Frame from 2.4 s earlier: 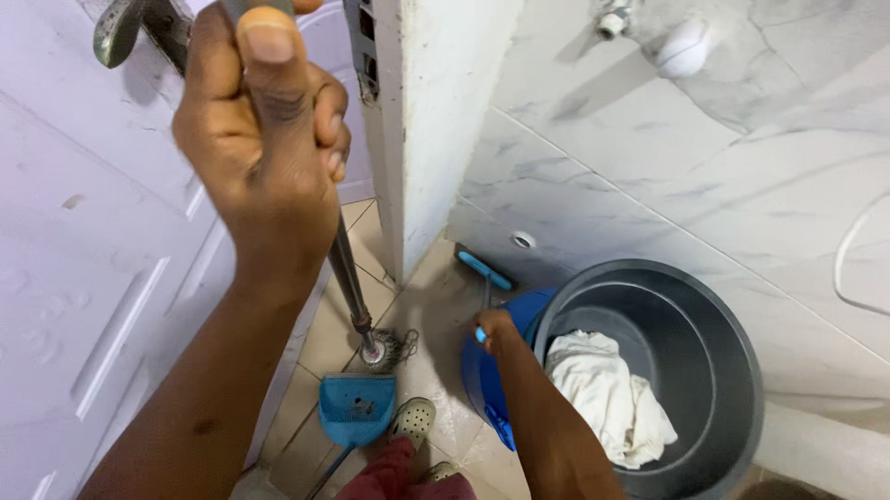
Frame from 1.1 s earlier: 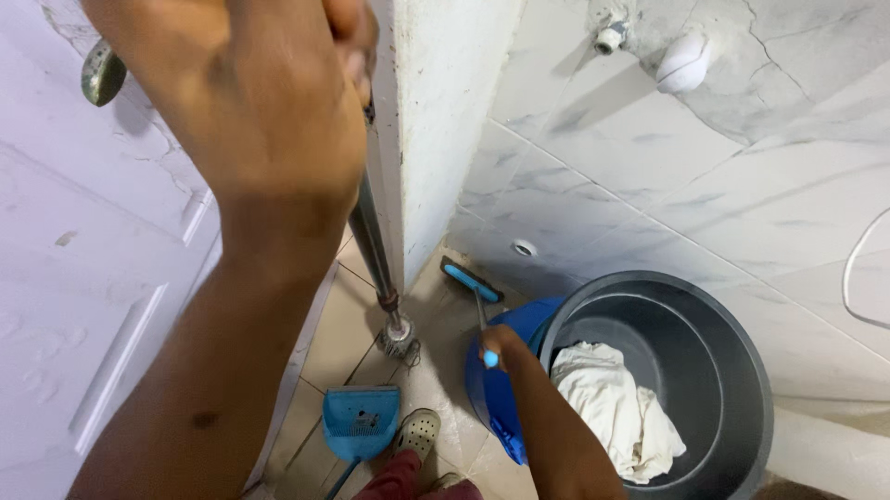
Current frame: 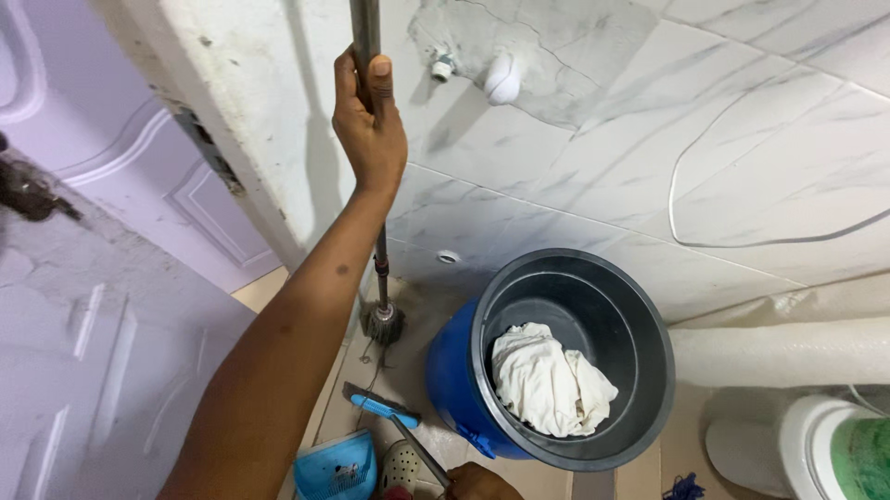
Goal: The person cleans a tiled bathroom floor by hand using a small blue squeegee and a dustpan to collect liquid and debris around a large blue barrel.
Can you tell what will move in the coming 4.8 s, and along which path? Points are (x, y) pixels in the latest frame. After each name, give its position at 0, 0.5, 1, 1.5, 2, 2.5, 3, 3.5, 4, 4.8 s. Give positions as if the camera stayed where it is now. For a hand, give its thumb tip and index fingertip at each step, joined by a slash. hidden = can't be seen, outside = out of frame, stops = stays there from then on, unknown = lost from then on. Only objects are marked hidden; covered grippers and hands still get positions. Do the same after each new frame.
grey string mop with metal handle: (381, 257) (384, 253) (383, 248) (390, 236) stops
small blue squeegee broom: (388, 411) (399, 398) (412, 393) (407, 391) (421, 402) (438, 490) (383, 463) (287, 494) (288, 451) outside
blue long-handled dustpan: (337, 469) (337, 469) (337, 469) (337, 469) (337, 469) (337, 469) (321, 478) (309, 494) outside outside
left hand: (385, 64)/(375, 47) (387, 119)/(376, 126) (376, 113)/(366, 121) (385, 261)/(363, 259) (298, 435)/(268, 433) outside outside outside outside outside
right hand: (448, 478)/(448, 482) (458, 476)/(459, 478) (460, 478)/(462, 476) (463, 457)/(462, 463) (502, 439)/(497, 438) (484, 497)/outside outside/(397, 499) outside (391, 494)/(392, 489) outside

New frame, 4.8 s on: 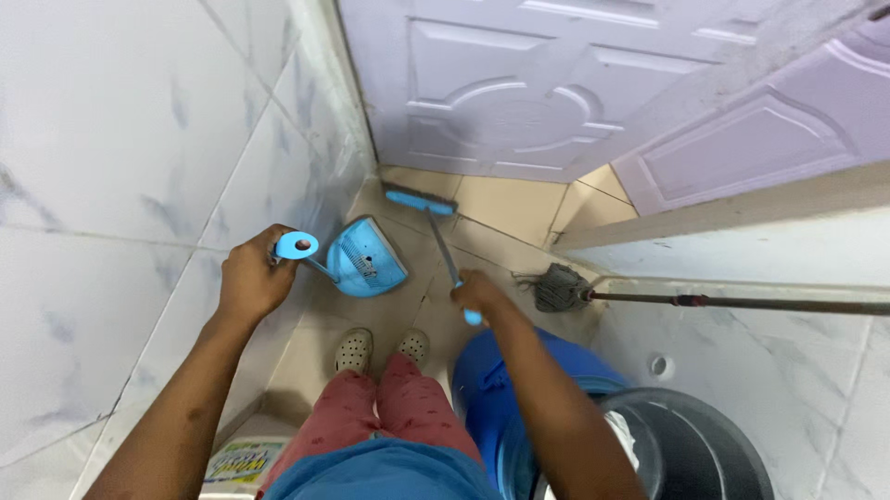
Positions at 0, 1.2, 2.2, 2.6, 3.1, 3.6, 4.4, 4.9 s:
small blue squeegee broom: (424, 207) (460, 263) (441, 285) (451, 293) (352, 302) (429, 302) (404, 293) (455, 272)
blue long-handled dustpan: (364, 260) (368, 280) (370, 281) (346, 290) (349, 292) (346, 295) (342, 307) (351, 335)
left hand: (304, 247)/(299, 236) (298, 313)/(292, 300) (283, 318)/(279, 304) (262, 334)/(259, 316) (272, 320)/(266, 308) (254, 342)/(246, 320) (236, 366)/(235, 342) (242, 408)/(233, 389)
right hand: (454, 294)/(455, 288) (501, 363)/(504, 362) (462, 393)/(464, 377) (427, 388)/(428, 386) (390, 429)/(398, 404) (441, 395)/(448, 376) (470, 391)/(479, 364) (484, 367)/(483, 358)

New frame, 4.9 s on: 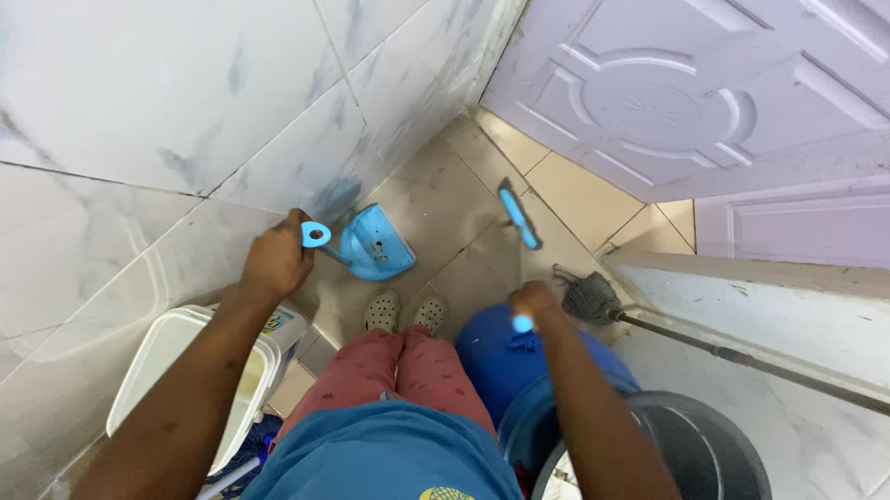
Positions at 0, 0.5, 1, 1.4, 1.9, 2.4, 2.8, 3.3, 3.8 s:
small blue squeegee broom: (519, 221) (397, 257) (479, 194) (377, 249) (425, 219) (395, 253) (363, 257) (419, 227) (358, 260)
blue long-handled dustpan: (375, 246) (353, 257) (331, 252) (307, 263) (303, 267) (299, 275) (287, 283) (286, 290) (282, 295)
left hand: (308, 246)/(305, 226) (321, 252)/(314, 231) (294, 260)/(285, 241) (276, 271)/(266, 258) (278, 271)/(266, 257) (276, 288)/(262, 266) (278, 279)/(263, 262) (276, 286)/(258, 272) (280, 279)/(261, 265)
right hand: (509, 317)/(509, 310) (450, 358)/(451, 336) (506, 284)/(508, 283) (412, 359)/(420, 342) (493, 309)/(494, 291) (415, 360)/(424, 354) (463, 335)/(460, 313) (457, 322)/(470, 314) (459, 341)/(454, 330)

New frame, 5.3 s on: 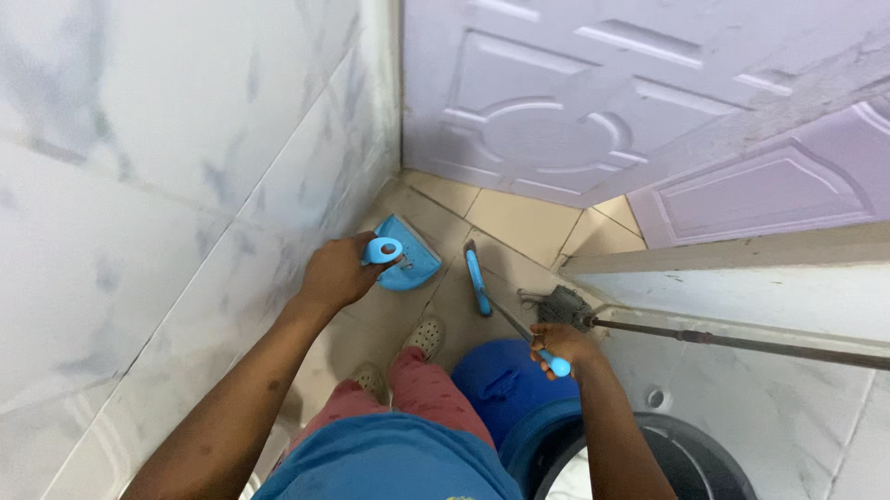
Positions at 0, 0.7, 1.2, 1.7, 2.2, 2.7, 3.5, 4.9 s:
small blue squeegee broom: (478, 282) (530, 198) (569, 174) (574, 175) (575, 188) (642, 254) (520, 378) outside
blue long-handled dustpan: (407, 260) (509, 149) (536, 131) (545, 133) (466, 207) stops
left hand: (400, 260)/(380, 248) (513, 121)/(492, 119) (532, 104)/(520, 94) (540, 108)/(550, 60) (558, 227)/(570, 232) (596, 303)/(591, 296) (523, 432)/(533, 416) outside
right hand: (532, 347)/(534, 326) (565, 265)/(557, 268) (573, 245)/(562, 248) (563, 236)/(553, 239) (641, 177)/(591, 181) (816, 226)/(714, 218) (657, 491)/(604, 468) outside

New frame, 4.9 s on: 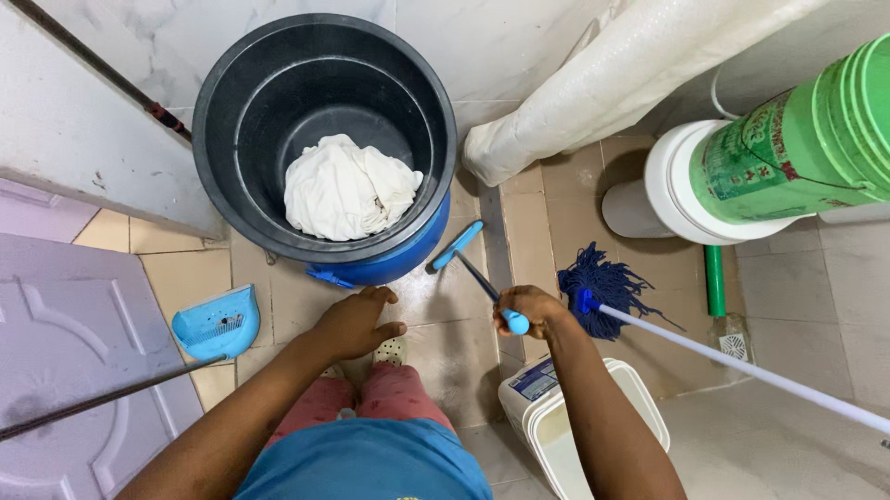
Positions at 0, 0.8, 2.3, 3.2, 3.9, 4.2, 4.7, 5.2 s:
small blue squeegee broom: (458, 249) (473, 213) (257, 366) (375, 390) (222, 366) (289, 376) (286, 351) (108, 357)
blue long-handled dustpan: (217, 325) (217, 325) (217, 325) (217, 325) (8, 392) (10, 374) (18, 362) outside
left hand: (402, 330)/(393, 301) (401, 292)/(388, 273) (117, 385)/(113, 354) outside outside outside outside outside
right hand: (497, 306)/(497, 307) (498, 256)/(499, 249) (278, 471)/(286, 455) (355, 442)/(352, 445) (231, 426)/(228, 429) (288, 427)/(289, 429) (251, 428)/(255, 429) (139, 457)/(152, 446)

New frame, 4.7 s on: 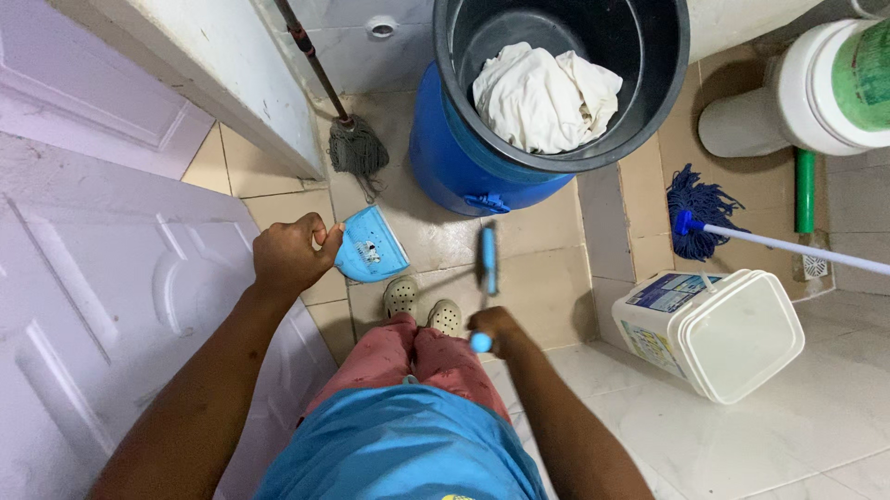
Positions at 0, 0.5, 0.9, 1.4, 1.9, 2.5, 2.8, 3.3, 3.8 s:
small blue squeegee broom: (488, 262) (375, 260) (395, 244) (344, 276) (282, 305) (310, 299) (328, 288) (351, 283) (347, 283)
blue long-handled dustpan: (369, 249) (332, 254) (307, 252) (287, 261) (281, 260) (276, 254) stops
left hand: (341, 230)/(317, 245) (322, 232)/(299, 243) (251, 225)/(251, 261) (250, 228)/(239, 259) (282, 254)/(268, 243) (336, 293)/(325, 253) (350, 287)/(333, 251) (365, 287)/(339, 236) (358, 281)/(335, 251)
right hand: (468, 330)/(468, 331) (425, 342)/(425, 336) (430, 335)/(427, 320) (407, 273)/(387, 294) (350, 340)/(322, 318) (298, 316)/(293, 303) (310, 304)/(309, 293) (357, 301)/(340, 295) (310, 306)/(307, 298)

